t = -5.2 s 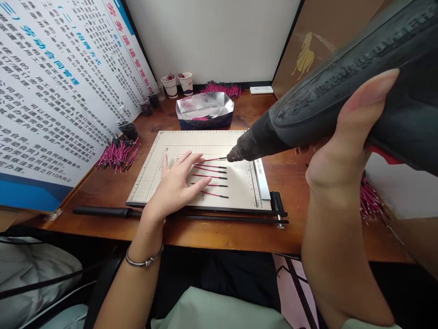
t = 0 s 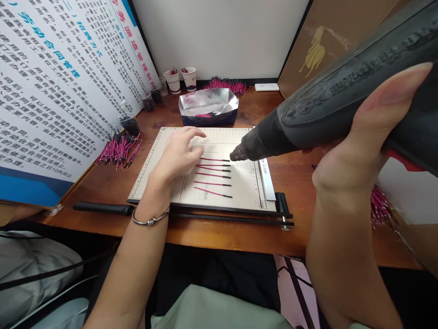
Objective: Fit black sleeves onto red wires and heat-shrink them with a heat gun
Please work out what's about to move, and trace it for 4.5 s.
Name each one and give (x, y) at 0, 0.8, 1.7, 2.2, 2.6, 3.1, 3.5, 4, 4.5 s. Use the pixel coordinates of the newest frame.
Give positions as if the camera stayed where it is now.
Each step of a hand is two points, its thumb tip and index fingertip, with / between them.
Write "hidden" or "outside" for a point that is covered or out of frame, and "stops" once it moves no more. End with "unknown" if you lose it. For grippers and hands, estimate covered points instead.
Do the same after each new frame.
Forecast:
left hand: (202, 149)/(205, 143) (207, 156)/(205, 138) (207, 150)/(207, 140) (209, 155)/(207, 141) (209, 152)/(207, 140) (191, 138)/(197, 143) (202, 139)/(195, 146) (209, 156)/(207, 143) (210, 156)/(208, 143)
right hand: (407, 77)/outside outside/(347, 62) (410, 80)/(389, 16) (422, 75)/outside (405, 74)/(348, 57) (419, 78)/outside (418, 72)/(385, 11) (418, 71)/(360, 48) (426, 82)/outside

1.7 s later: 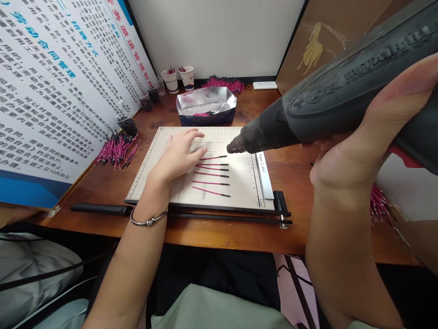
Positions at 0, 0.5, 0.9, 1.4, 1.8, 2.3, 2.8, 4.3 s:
black heat gun: (352, 89) (355, 89) (356, 89) (356, 90) (357, 90) (359, 88) (359, 89) (362, 110)
left hand: (205, 149)/(205, 139) (207, 154)/(205, 140) (207, 151)/(205, 139) (188, 137)/(195, 142) (200, 138)/(193, 145) (207, 154)/(205, 141) (208, 155)/(206, 142) (201, 169)/(205, 158)
right hand: (408, 73)/(387, 5) (420, 67)/outside (404, 67)/(345, 50) (417, 71)/outside (417, 65)/(382, 1) (416, 63)/(357, 40) unknown

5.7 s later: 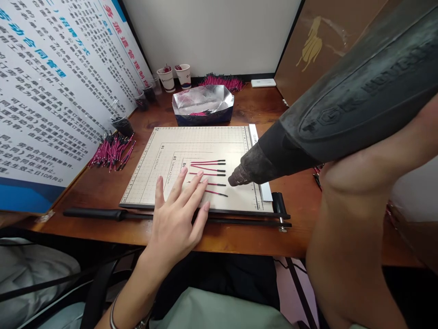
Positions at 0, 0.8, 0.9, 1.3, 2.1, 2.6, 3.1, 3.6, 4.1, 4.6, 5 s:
black heat gun: (356, 101) (353, 101) (354, 100) (359, 98) (354, 101) (353, 101) (354, 99) (352, 93) (354, 90) (353, 92) (352, 94)
left hand: (204, 201)/(207, 179) (202, 200)/(200, 177) (204, 198)/(204, 178) (193, 182)/(189, 194) (199, 177)/(192, 157) (190, 180)/(198, 177) (194, 185)/(207, 171) (209, 185)/(207, 166) (214, 185)/(208, 161) (200, 172)/(200, 177) (205, 171)/(204, 152)
right hand: outside/(373, 34) outside/(377, 35) outside/(364, 42) outside/(359, 36) outside/(388, 20) outside/(414, 18) (338, 192)/(333, 98) (428, 153)/(382, 72) outside unknown

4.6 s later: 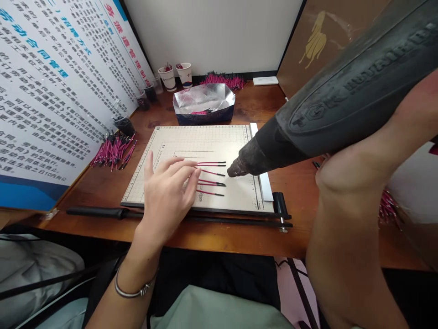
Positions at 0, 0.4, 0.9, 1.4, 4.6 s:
left hand: (199, 171)/(199, 176) (204, 170)/(203, 152) (201, 164)/(198, 149) (201, 175)/(195, 154) (201, 174)/(201, 152)

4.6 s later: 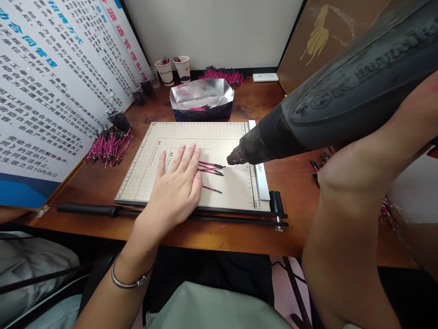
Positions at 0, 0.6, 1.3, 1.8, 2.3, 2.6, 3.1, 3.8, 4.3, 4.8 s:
black heat gun: (356, 91) (384, 107) (386, 43) outside (342, 45) (322, 74) (317, 103) stops
bunch of red wires with black sleeves: (208, 172) (205, 171) (201, 170) (201, 170) (201, 170) (201, 170) (209, 171) (205, 182) stops
left hand: (198, 172)/(198, 149) (195, 180)/(197, 157) (233, 206)/(240, 220) (326, 144)/(323, 140) (287, 154)/(254, 169) (188, 161)/(169, 189) (206, 166)/(205, 168) (204, 185)/(204, 184) (179, 179)/(198, 175) (179, 179)/(197, 179)

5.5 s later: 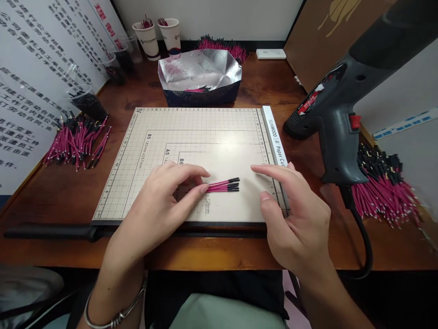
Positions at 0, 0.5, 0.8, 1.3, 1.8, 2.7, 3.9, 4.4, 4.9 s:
bunch of red wires with black sleeves: (219, 186) (220, 185) (221, 185) (222, 185) (221, 185) (231, 188) (202, 84) (195, 89) (195, 89)
left hand: (206, 184)/(209, 180) (213, 180)/(213, 181) (215, 179)/(213, 182) (219, 179)/(213, 181) (217, 176)/(213, 180) (207, 182)/(207, 196) (199, 75)/(204, 76) (183, 74)/(187, 81) (95, 137)/(74, 140)
right hand: (265, 191)/(250, 171) (261, 195)/(255, 175) (258, 198)/(254, 178) (256, 197)/(248, 184) (251, 196)/(245, 180) (257, 196)/(256, 179) (253, 199)/(248, 191) (252, 198)/(248, 190) (249, 197)/(246, 190)

